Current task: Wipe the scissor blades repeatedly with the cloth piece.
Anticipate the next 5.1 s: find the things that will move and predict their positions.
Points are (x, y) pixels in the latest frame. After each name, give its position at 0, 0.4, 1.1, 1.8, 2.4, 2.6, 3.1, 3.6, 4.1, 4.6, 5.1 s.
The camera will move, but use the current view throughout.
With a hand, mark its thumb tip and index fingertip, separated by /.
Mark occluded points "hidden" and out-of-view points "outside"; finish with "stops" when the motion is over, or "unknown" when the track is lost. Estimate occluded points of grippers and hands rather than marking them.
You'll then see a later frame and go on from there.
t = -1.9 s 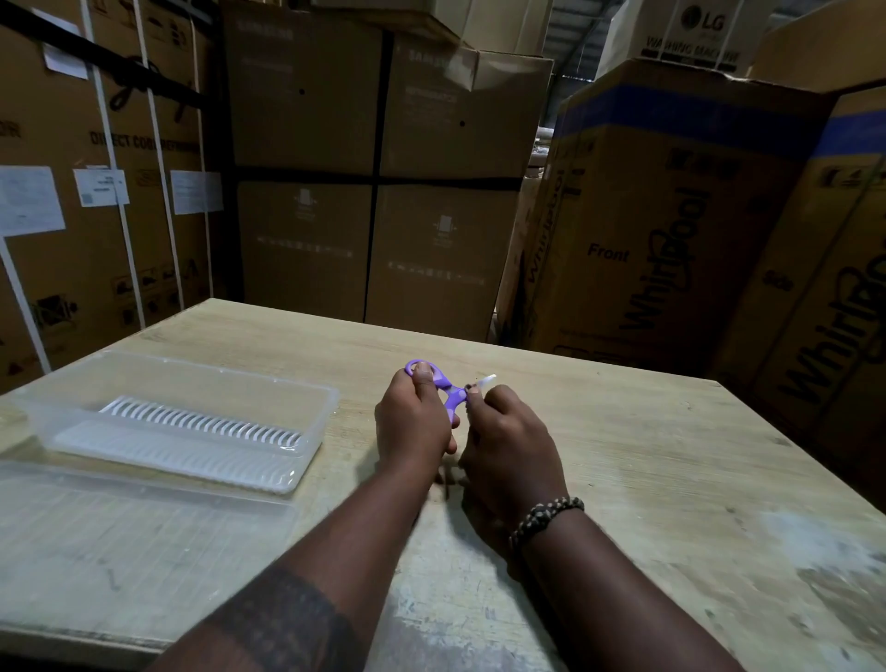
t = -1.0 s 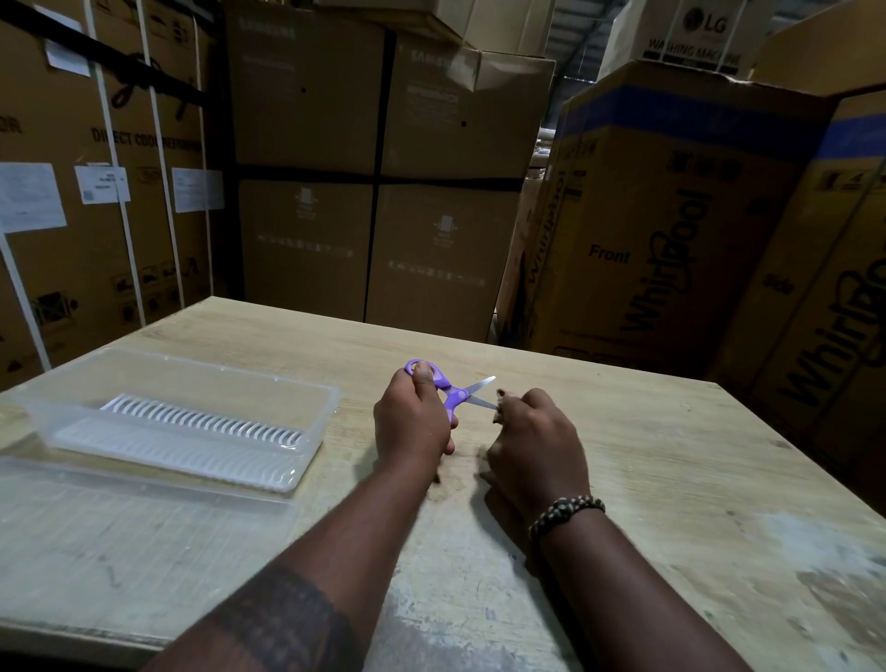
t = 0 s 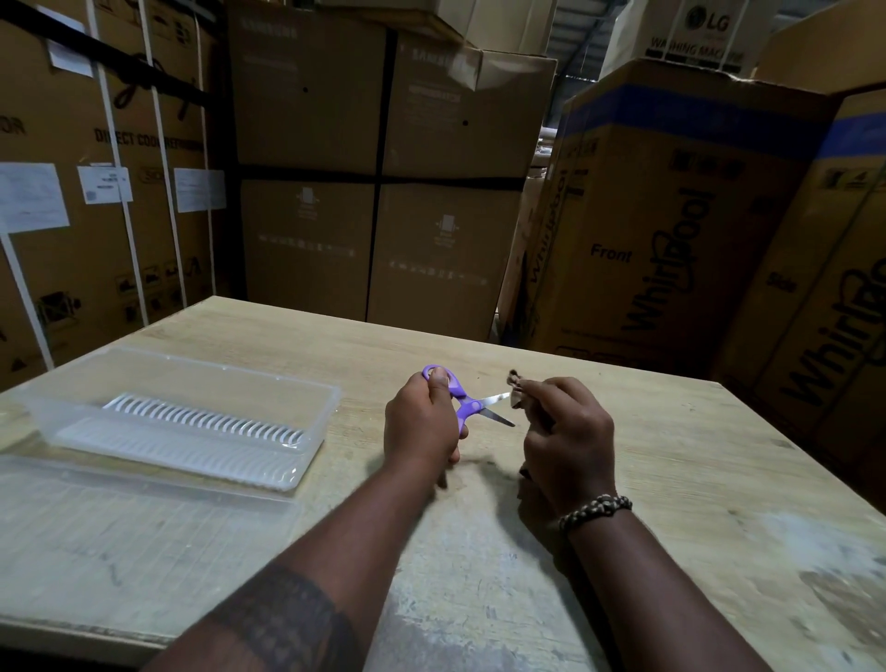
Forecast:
purple-handled scissors: (467, 403) (476, 409) (463, 397) (467, 398) (462, 401) (459, 401) (471, 405) (463, 402) (474, 404) (468, 397) (486, 412)
grey-brown cloth piece: (521, 395) (511, 405) (502, 411) (484, 397) (529, 396) (487, 393) (499, 404) (500, 398) (499, 410) (533, 430) (527, 429)
left hand: (432, 366)/(452, 393) (444, 369)/(465, 398) (428, 362)/(451, 388) (436, 365)/(454, 390) (425, 365)/(448, 391) (428, 366)/(445, 391) (442, 367)/(461, 396) (430, 369)/(450, 392) (443, 369)/(464, 397) (434, 361)/(456, 388) (469, 368)/(480, 400)
right hand: (537, 408)/(516, 390) (537, 422)/(518, 409) (518, 440)/(507, 435) (509, 420)/(488, 396) (538, 404)/(532, 382) (497, 405)/(495, 386) (506, 411)/(509, 420) (509, 403)/(503, 372) (506, 408)/(501, 393) (557, 420)/(550, 397) (501, 423)/(504, 395)

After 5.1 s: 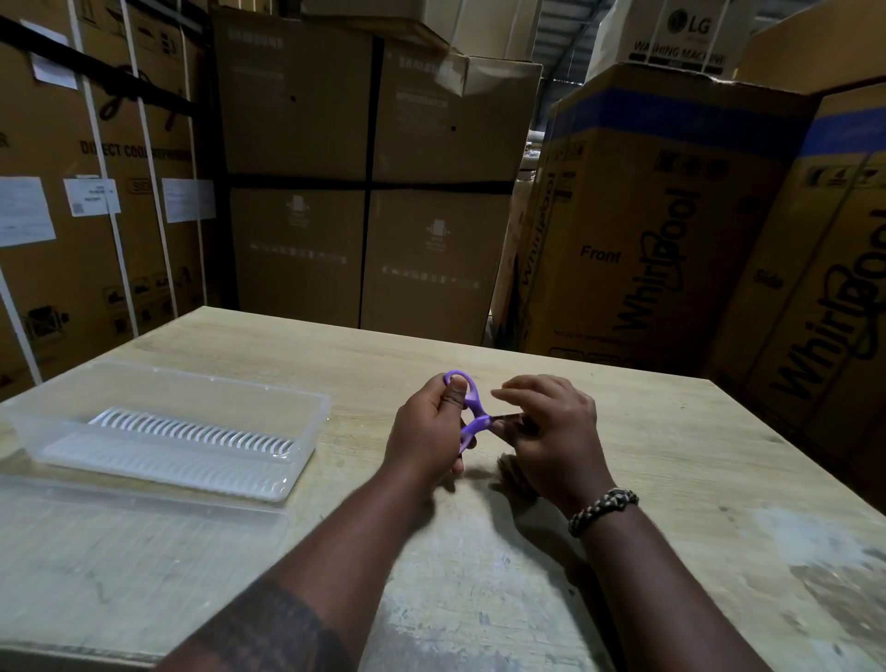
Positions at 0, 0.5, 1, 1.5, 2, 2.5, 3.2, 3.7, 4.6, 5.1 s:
purple-handled scissors: (476, 416) (486, 413) (482, 409) (466, 416) (459, 410) (455, 410) (454, 412) (464, 415) (460, 411) (457, 409)
grey-brown cloth piece: (518, 432) (510, 457) (514, 455) (520, 449) (527, 443) (526, 444) (488, 426) (488, 432) (483, 431) (518, 430)
left hand: (458, 373)/(470, 404) (475, 374)/(472, 404) (442, 358)/(472, 400) (445, 383)/(460, 397) (427, 377)/(437, 383) (423, 376)/(430, 380) (435, 377)/(437, 381) (441, 379)/(448, 385) (435, 379)/(438, 381) (426, 376)/(435, 380)
right hand: (492, 427)/(494, 398) (498, 424)/(495, 416) (514, 411)/(512, 416) (513, 429)/(495, 432) (524, 422)/(540, 412) (548, 441)/(524, 431) (486, 418)/(473, 417) (482, 437)/(481, 422) (483, 431)/(478, 415) (523, 432)/(518, 422)

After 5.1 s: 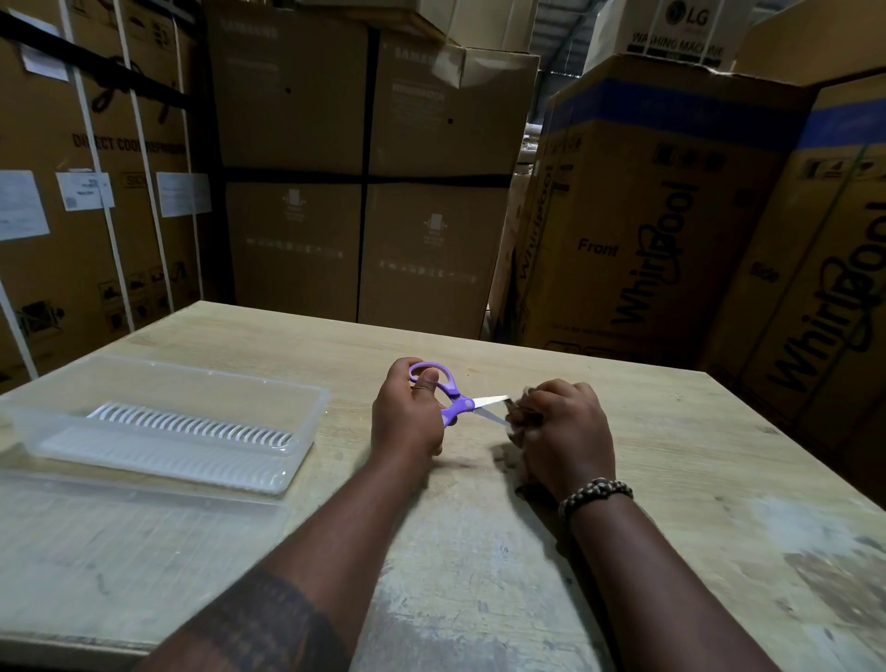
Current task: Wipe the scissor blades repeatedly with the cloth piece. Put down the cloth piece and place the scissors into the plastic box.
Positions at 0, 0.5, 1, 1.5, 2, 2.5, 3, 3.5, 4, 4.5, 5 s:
purple-handled scissors: (455, 402) (457, 404) (450, 395) (447, 384) (462, 380) (482, 383) (499, 375) (487, 376) (493, 382) (483, 384) (458, 390)
grey-brown cloth piece: (516, 423) (479, 423) (521, 439) hidden hidden hidden hidden hidden hidden hidden hidden
left hand: (424, 369)/(433, 373) (434, 370)/(438, 374) (413, 366)/(420, 371) (413, 370)/(422, 370) (430, 376)/(437, 377) (433, 372)/(446, 375) (463, 398)/(475, 409) (463, 408)/(477, 416) (462, 418)/(485, 416) (461, 366)/(460, 365) (435, 373)/(425, 378)
right hand: (521, 424)/(516, 414) (480, 422)/(475, 408) (527, 426)/(522, 408) (479, 414)/(470, 418) (470, 405)/(470, 416) (482, 406)/(481, 410) (507, 393)/(505, 396) (482, 410)/(479, 384) (480, 406)/(484, 371) (501, 408)/(497, 392) (488, 422)/(476, 408)

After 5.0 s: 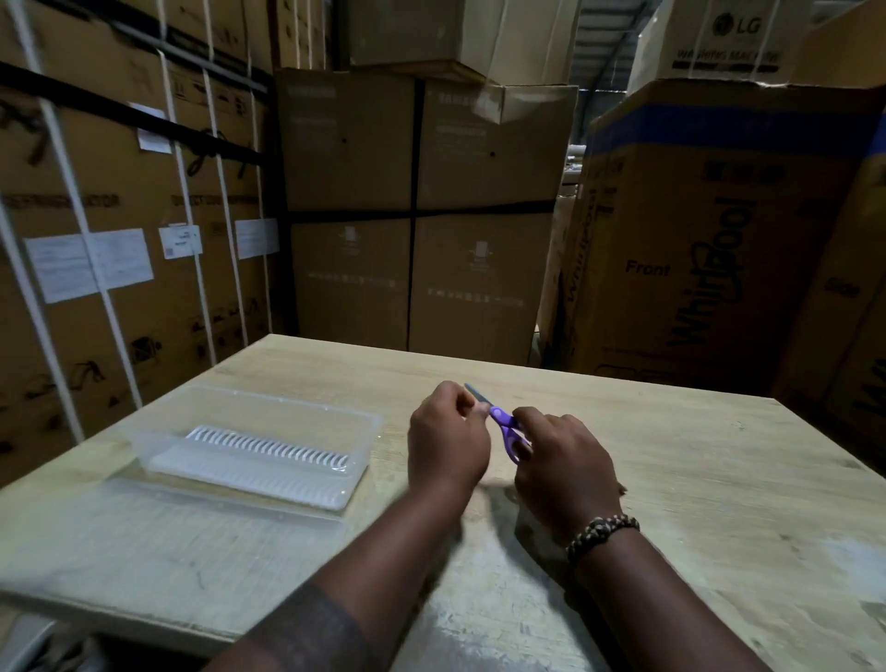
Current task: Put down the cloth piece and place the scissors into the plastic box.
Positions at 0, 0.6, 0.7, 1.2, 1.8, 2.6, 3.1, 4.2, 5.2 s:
purple-handled scissors: (501, 418) (367, 383) (317, 382) (255, 430) (256, 453) (283, 465) stops
clear plastic box lid: (187, 551) (187, 551) (187, 551) (187, 551) (187, 551) (168, 587) (179, 569) (254, 412) (258, 420)
left hand: (478, 402)/(469, 406) (324, 421)/(306, 390) (287, 425)/(266, 389) (231, 451)/(215, 381) (230, 474)/(223, 404) (189, 512)/(196, 440) (187, 526)/(195, 451) (268, 407)/(274, 382) (266, 423)/(268, 395)
right hand: (531, 449)/(518, 436) (372, 389)/(373, 386) (328, 385)/(334, 386) (253, 432)/(268, 427) (291, 428)/(282, 450) outside/(204, 540) (186, 647)/(205, 530) (281, 454)/(302, 404) (303, 478)/(306, 420)

